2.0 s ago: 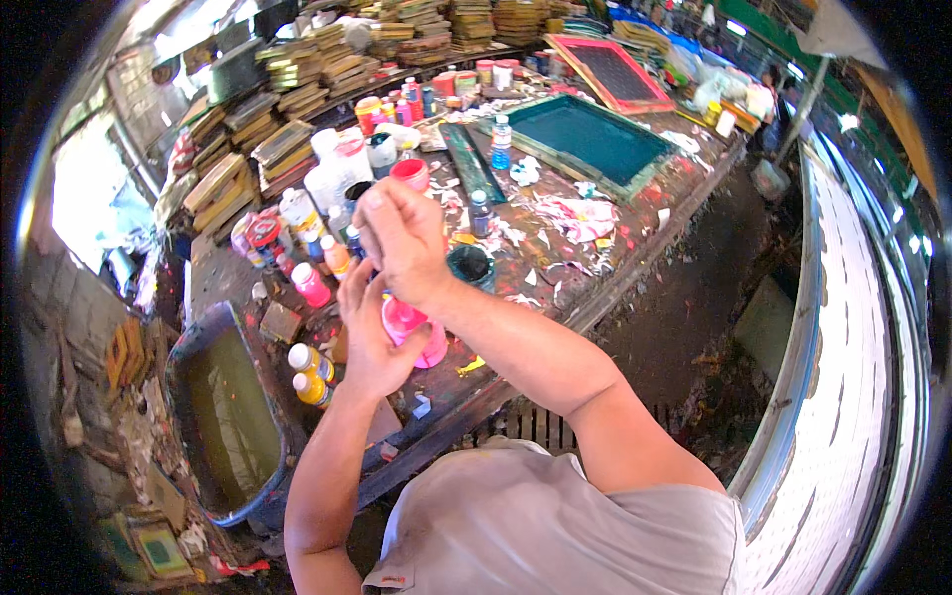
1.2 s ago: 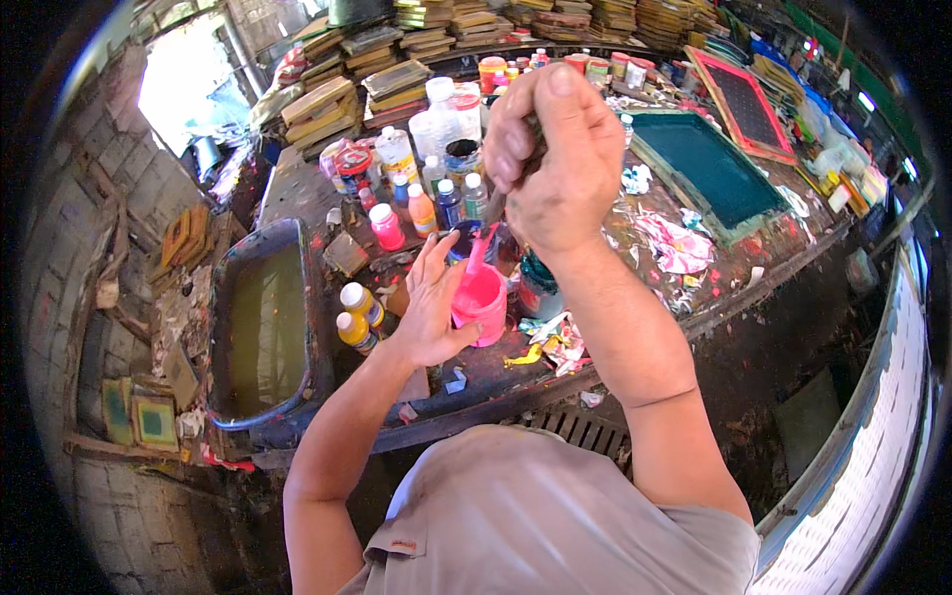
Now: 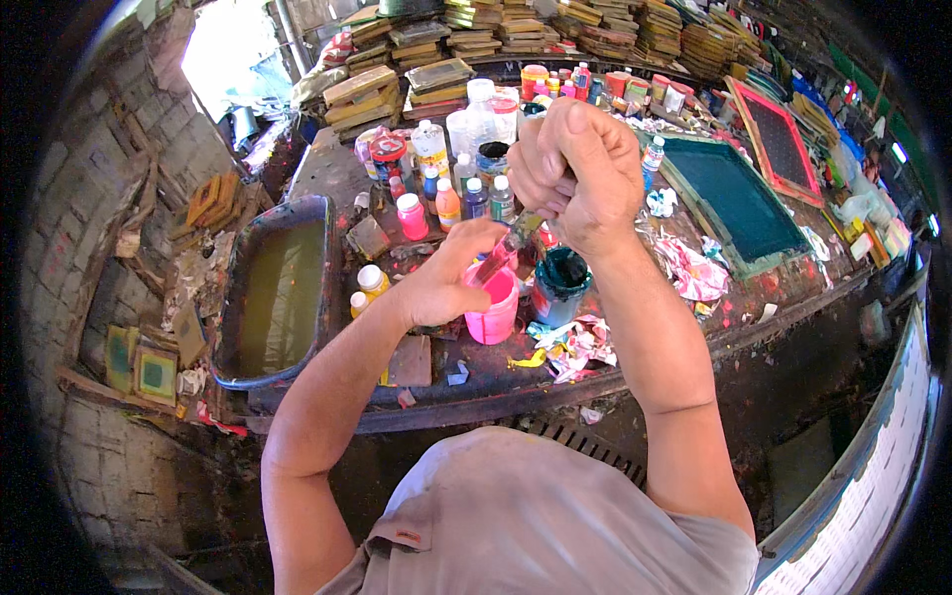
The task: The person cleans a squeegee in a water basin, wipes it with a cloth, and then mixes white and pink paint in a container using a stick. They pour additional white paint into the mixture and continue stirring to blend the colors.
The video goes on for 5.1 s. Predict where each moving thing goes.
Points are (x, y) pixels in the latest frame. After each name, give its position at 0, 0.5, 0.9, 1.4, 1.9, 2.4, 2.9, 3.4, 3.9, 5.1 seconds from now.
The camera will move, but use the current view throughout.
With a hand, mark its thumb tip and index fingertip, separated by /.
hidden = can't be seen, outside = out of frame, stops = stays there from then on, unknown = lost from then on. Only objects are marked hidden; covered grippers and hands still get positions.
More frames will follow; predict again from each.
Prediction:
long paint-stained mixing stick: (513, 241) (610, 259) (718, 390) (767, 495) (804, 495) (839, 419) (852, 380) (880, 335) (890, 312) (860, 236)
left hand: (486, 301)/(508, 243) (461, 321)/(487, 278) (447, 302)/(471, 280) (554, 352)/(587, 346) (723, 376)/(748, 371) (789, 315)/(805, 308) (843, 319)/(861, 310) (853, 281)/(864, 271) (838, 260)/(842, 259) (848, 249)/(847, 254)
right hand: (574, 97)/(565, 176) (804, 179)/(734, 225) (884, 447)/(822, 455) (833, 470)/(812, 460) (836, 463)/(826, 466) (857, 439)/(852, 439) (865, 411)/(862, 409) (879, 364)/(878, 365) (884, 334)/(883, 331) (865, 270)/(863, 262)

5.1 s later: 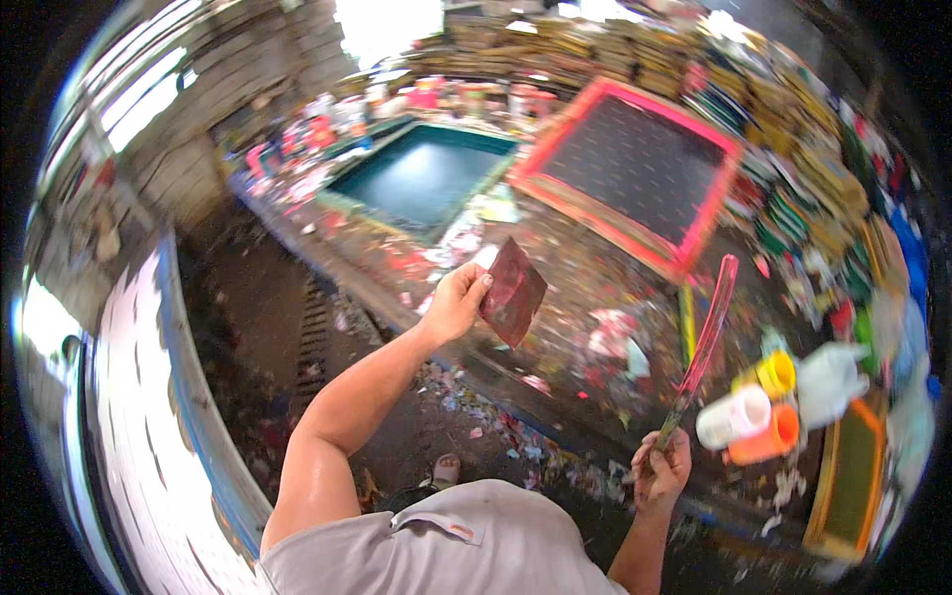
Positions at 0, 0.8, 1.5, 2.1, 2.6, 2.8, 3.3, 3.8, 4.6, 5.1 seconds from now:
long paint-stained mixing stick: (702, 357) (358, 223) (250, 185) (230, 171) (245, 150) (247, 138) (255, 139) (247, 138) (257, 151) (260, 141)
dark red square scrubbing sheet: (512, 292) (229, 268) (187, 247) (180, 212) (204, 162) (216, 147) hidden hidden hidden (255, 146)
left hand: (492, 277)/(490, 288) (218, 268)/(226, 276) (173, 252)/(178, 253) (171, 212)/(175, 214) (201, 161)/(203, 164) (219, 145)/(218, 149) (255, 168)/(265, 162) (263, 158)/(265, 157) (260, 158)/(263, 158) (263, 140)/(265, 144)
right hand: (655, 449)/(665, 428) (368, 292)/(370, 275) (267, 217)/(267, 209) (233, 191)/(237, 185) (241, 169)/(246, 165) (242, 159)/(247, 153) (238, 160)/(245, 156) (238, 156)/(244, 150) (250, 161)/(254, 160) (254, 154)/(258, 154)

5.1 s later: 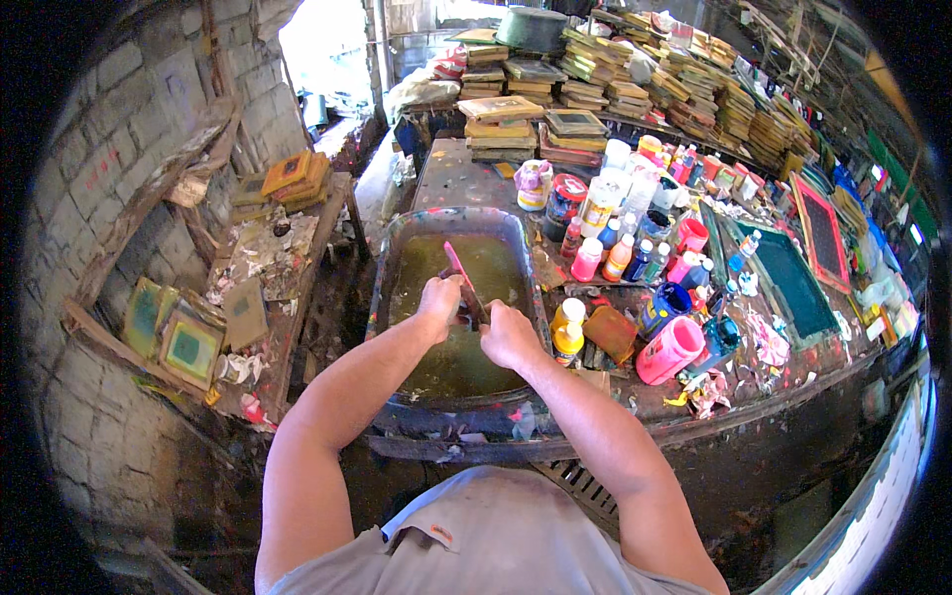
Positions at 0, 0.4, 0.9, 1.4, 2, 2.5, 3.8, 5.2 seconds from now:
long paint-stained mixing stick: (466, 283) (461, 277) (484, 264) (498, 329) (513, 331) (499, 329) (483, 312) (514, 346)
dark red square scrubbing sheet: (467, 302) (479, 300) (500, 297) hidden hidden hidden (459, 317) hidden
left hand: (464, 276)/(470, 285) (474, 292)/(470, 298) (494, 276)/(492, 280) (458, 261)/(454, 262) (447, 340)/(455, 333) (453, 329)/(458, 311) (464, 286)/(457, 297) (460, 326)/(455, 315)
right hand: (489, 328)/(494, 321) (472, 330)/(481, 326) (497, 329)/(511, 313) (531, 386)/(532, 375) (532, 383)/(534, 370) (517, 370)/(522, 365) (498, 350)/(501, 340) (551, 381)/(555, 368)

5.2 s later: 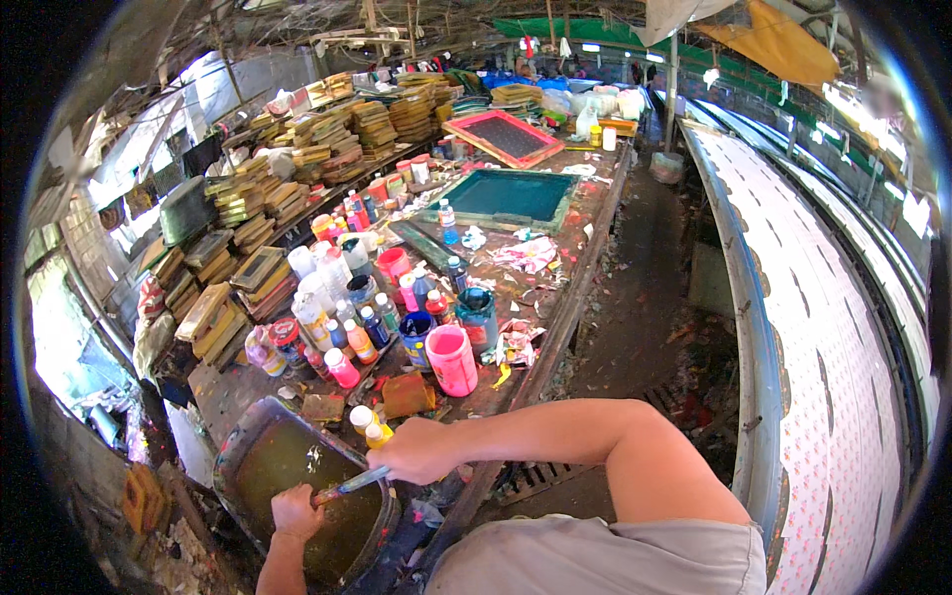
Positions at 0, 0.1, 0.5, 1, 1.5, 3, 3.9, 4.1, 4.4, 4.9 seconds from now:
long paint-stained mixing stick: (350, 485) (358, 481) (394, 464) (418, 470) (585, 325) (666, 226) (660, 169) (639, 149) (609, 131) (586, 131)
pink-stained white cloth: (527, 254) (527, 254) (527, 254) (527, 254) (527, 254) (501, 263) (591, 164) (609, 160) (615, 153) (600, 152)
left hand: (324, 501)/(311, 499) (319, 504)/(304, 500) (302, 499)/(295, 500) (277, 511)/(280, 511) (374, 389)/(378, 389) (495, 253)/(495, 263) (572, 146)/(576, 150) (590, 149)/(593, 151) (607, 149)/(609, 150) (593, 149)/(595, 150)
right hand: (396, 478)/(390, 467) (414, 468)/(406, 457) (467, 457)/(447, 444) (500, 469)/(482, 455) (635, 375)/(635, 358) (689, 251)/(689, 245) (660, 181)/(654, 184) (638, 162)/(632, 165) (617, 151)/(613, 153) (600, 150)/(597, 149)

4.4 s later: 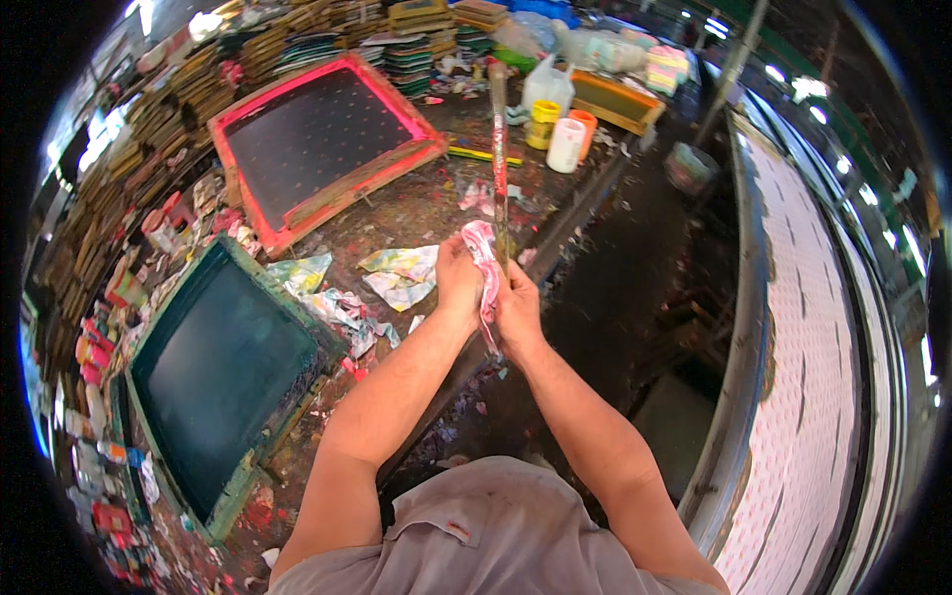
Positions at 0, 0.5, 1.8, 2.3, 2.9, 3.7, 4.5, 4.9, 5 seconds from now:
long paint-stained mixing stick: (498, 171) (442, 150) (427, 264) (510, 280) (651, 199) (649, 151) (592, 71) (546, 43) (543, 58)
pink-stained white cloth: (482, 268) (454, 236) (360, 212) (376, 224) (353, 284) stops
open white jar with pinkish rim: (565, 146) (565, 146) (565, 146) (565, 146) (565, 146) (557, 151) (532, 166) (564, 131) (564, 131)
left hand: (471, 237)/(484, 238) (438, 219)/(448, 219) (354, 204)/(357, 204) (376, 235)/(373, 235) (432, 233)/(436, 196) (566, 174)/(533, 143) (544, 183)/(507, 174) (558, 175)/(549, 154) (572, 150)/(570, 125)
right hand: (494, 263)/(481, 261) (464, 221)/(455, 217) (474, 305)/(458, 301) (560, 304)/(546, 289) (664, 248)/(657, 250) (677, 187)/(671, 184) (608, 105)/(605, 102) (562, 70)/(557, 69) (563, 82)/(560, 82)

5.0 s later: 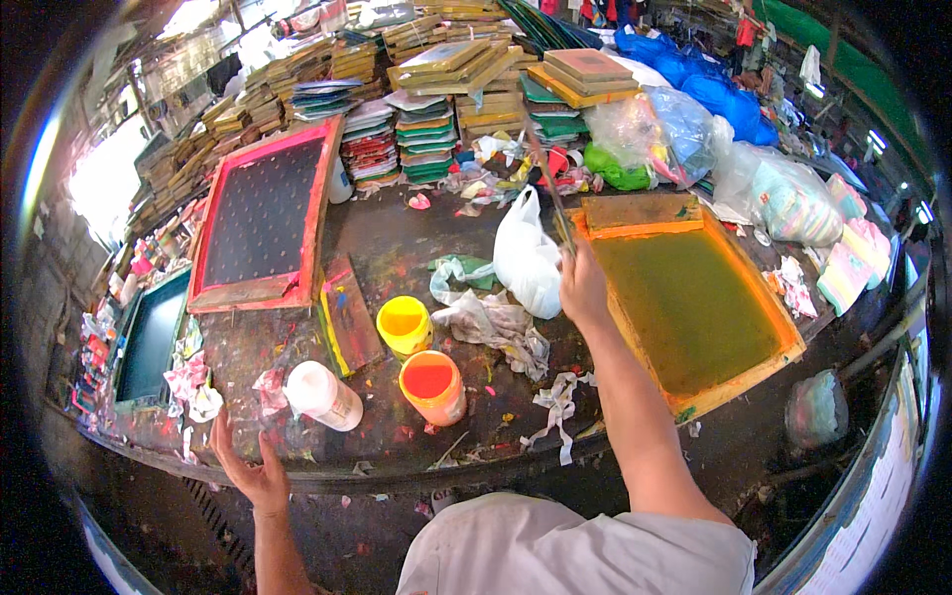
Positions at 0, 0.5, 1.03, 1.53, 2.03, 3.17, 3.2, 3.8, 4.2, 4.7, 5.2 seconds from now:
long paint-stained mixing stick: (550, 186) (598, 260) (618, 324) (595, 231) (595, 225) (627, 239) (632, 234) (252, 348) (204, 409) (225, 378) (233, 367)
white plastic bag: (528, 257) (545, 263) (527, 258) (533, 267) (534, 275) (529, 290) (532, 290) (530, 269) stops
white lidded paint jar with orange label: hidden hidden hidden hidden hidden (534, 250) (529, 250) (258, 484) (229, 512) (220, 470) (197, 420)
left hand: (261, 432)/(224, 410) (527, 259)/(548, 245) (556, 288)/(557, 281) (529, 331)/(541, 325) (554, 284)/(549, 255) (542, 251)/(523, 187) (532, 252)/(514, 185) (253, 526)/(222, 478) (231, 564)/(226, 553) (213, 491)/(206, 473) (204, 426)/(197, 396)
right hand: (566, 251)/(569, 247) (589, 346)/(585, 344) (596, 397)/(591, 394) (566, 285)/(578, 295) (566, 284)/(572, 290) (587, 300)/(574, 303) (589, 298)/(571, 299) (310, 415)/(273, 435) (248, 466)/(226, 478) (250, 432)/(231, 441) (246, 405)/(256, 408)

